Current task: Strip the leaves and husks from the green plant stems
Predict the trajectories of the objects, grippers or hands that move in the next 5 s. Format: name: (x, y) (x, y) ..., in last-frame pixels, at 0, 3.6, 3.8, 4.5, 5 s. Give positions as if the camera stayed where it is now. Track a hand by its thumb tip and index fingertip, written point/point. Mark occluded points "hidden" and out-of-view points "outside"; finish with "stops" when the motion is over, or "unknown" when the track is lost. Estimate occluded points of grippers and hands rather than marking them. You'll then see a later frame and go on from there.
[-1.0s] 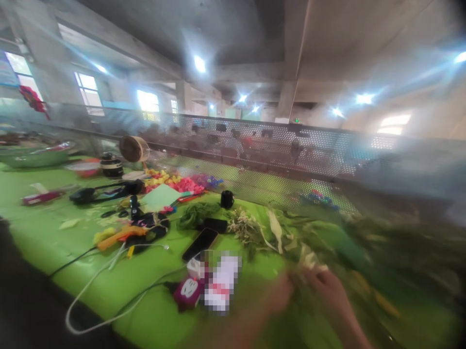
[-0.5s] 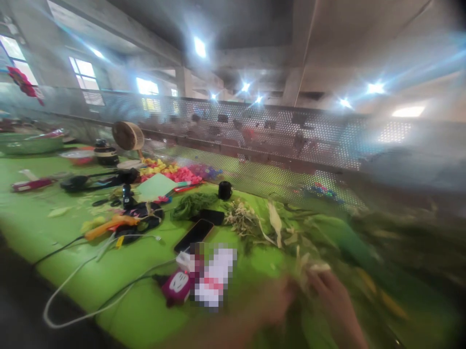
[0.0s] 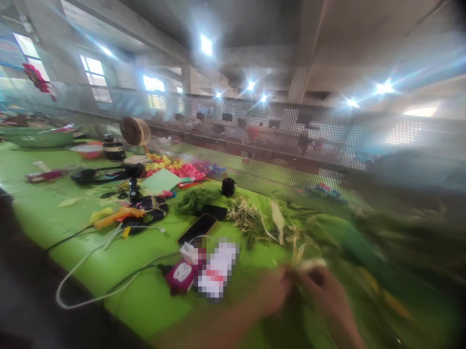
pale yellow-green leafy plant sprig: (299, 263) (310, 272) (312, 271) (314, 263) (321, 268)
left hand: (299, 275)/(302, 275) (304, 300)/(301, 296) (299, 288)/(299, 288) (303, 277)/(307, 285) (302, 275)/(306, 283)
right hand: (298, 268)/(304, 279) (309, 268)/(310, 269) (314, 267)/(316, 268) (307, 271)/(302, 265) (316, 268)/(314, 267)

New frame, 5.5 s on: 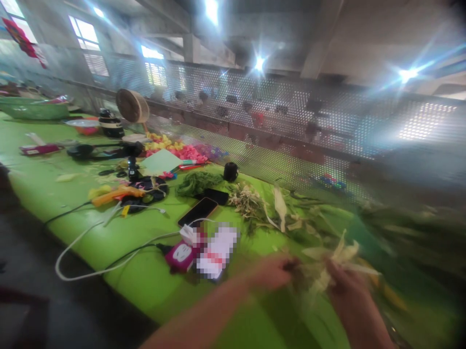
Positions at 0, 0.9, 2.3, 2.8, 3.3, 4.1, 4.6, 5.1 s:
pale yellow-green leafy plant sprig: (328, 264) (324, 258) (325, 257) (325, 256) (327, 258) (321, 249) (326, 250) (306, 231)
left hand: (306, 281)/(306, 277) (306, 272)/(303, 265) (301, 274)/(305, 275) (298, 259)/(304, 278) (306, 270)/(306, 285) (307, 270)/(302, 282) (305, 267)/(306, 278) (294, 249)/(289, 260)
right hand: (327, 260)/(322, 258) (318, 259)/(314, 254) (316, 257)/(317, 259) (316, 257)/(315, 257) (318, 258)/(318, 260) (313, 264)/(309, 260) (310, 258)/(306, 257) (346, 260)/(341, 247)

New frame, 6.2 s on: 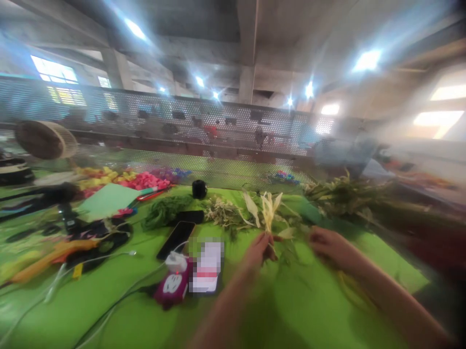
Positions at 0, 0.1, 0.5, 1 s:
pale yellow-green leafy plant sprig: (269, 217) (271, 217) (277, 223) (265, 218)
right hand: (309, 243)/(311, 246) (301, 245)/(303, 248) (284, 246)/(283, 248) (294, 242)/(294, 247)

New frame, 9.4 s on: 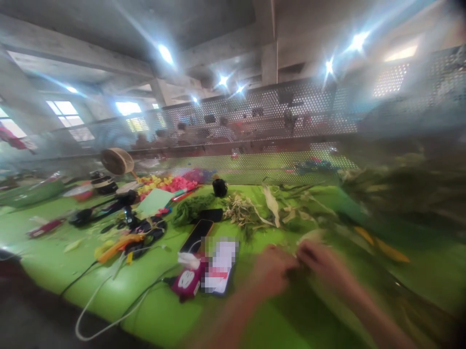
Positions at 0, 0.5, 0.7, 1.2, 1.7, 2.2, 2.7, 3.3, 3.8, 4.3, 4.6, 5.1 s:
pale yellow-green leafy plant sprig: (297, 258) (297, 255) (294, 254) (293, 255) (292, 250) (291, 251) (292, 252) (290, 254) (289, 255) (290, 252) (288, 257) (289, 258)
left hand: (293, 276)/(302, 274) (298, 261)/(289, 261) (295, 259)/(288, 258) (288, 267)/(295, 268) (293, 257)/(293, 259) (293, 261)/(290, 255) (287, 261)/(292, 254) (289, 254)/(292, 253) (288, 254)/(289, 252) (277, 238)/(275, 245) (282, 242)/(279, 249) (283, 244)/(279, 249)
right hand: (297, 252)/(304, 262) (297, 248)/(302, 259) (299, 251)/(303, 258) (293, 257)/(304, 266) (297, 251)/(295, 248) (297, 260)/(296, 263) (298, 260)/(295, 262) (295, 257)/(290, 255) (294, 255)/(291, 254) (299, 254)/(303, 261) (299, 252)/(302, 260) (292, 252)/(299, 264)

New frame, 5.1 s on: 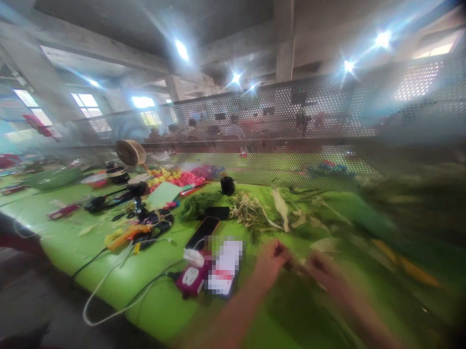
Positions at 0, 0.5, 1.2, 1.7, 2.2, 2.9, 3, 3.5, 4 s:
pale yellow-green leafy plant sprig: (301, 268) (312, 272) (305, 262) (304, 264) (304, 263) (302, 263) (302, 261) (300, 259) (298, 237)
left hand: (295, 252)/(289, 257) (310, 270)/(305, 265) (302, 261)/(295, 259) (300, 268)/(300, 264) (299, 261)/(306, 261) (300, 259)/(301, 261) (292, 254)/(291, 258) (290, 251)/(289, 256) unknown
right hand: (304, 262)/(311, 275) (308, 261)/(308, 267) (307, 264)/(309, 271) (308, 267)/(304, 267) unknown

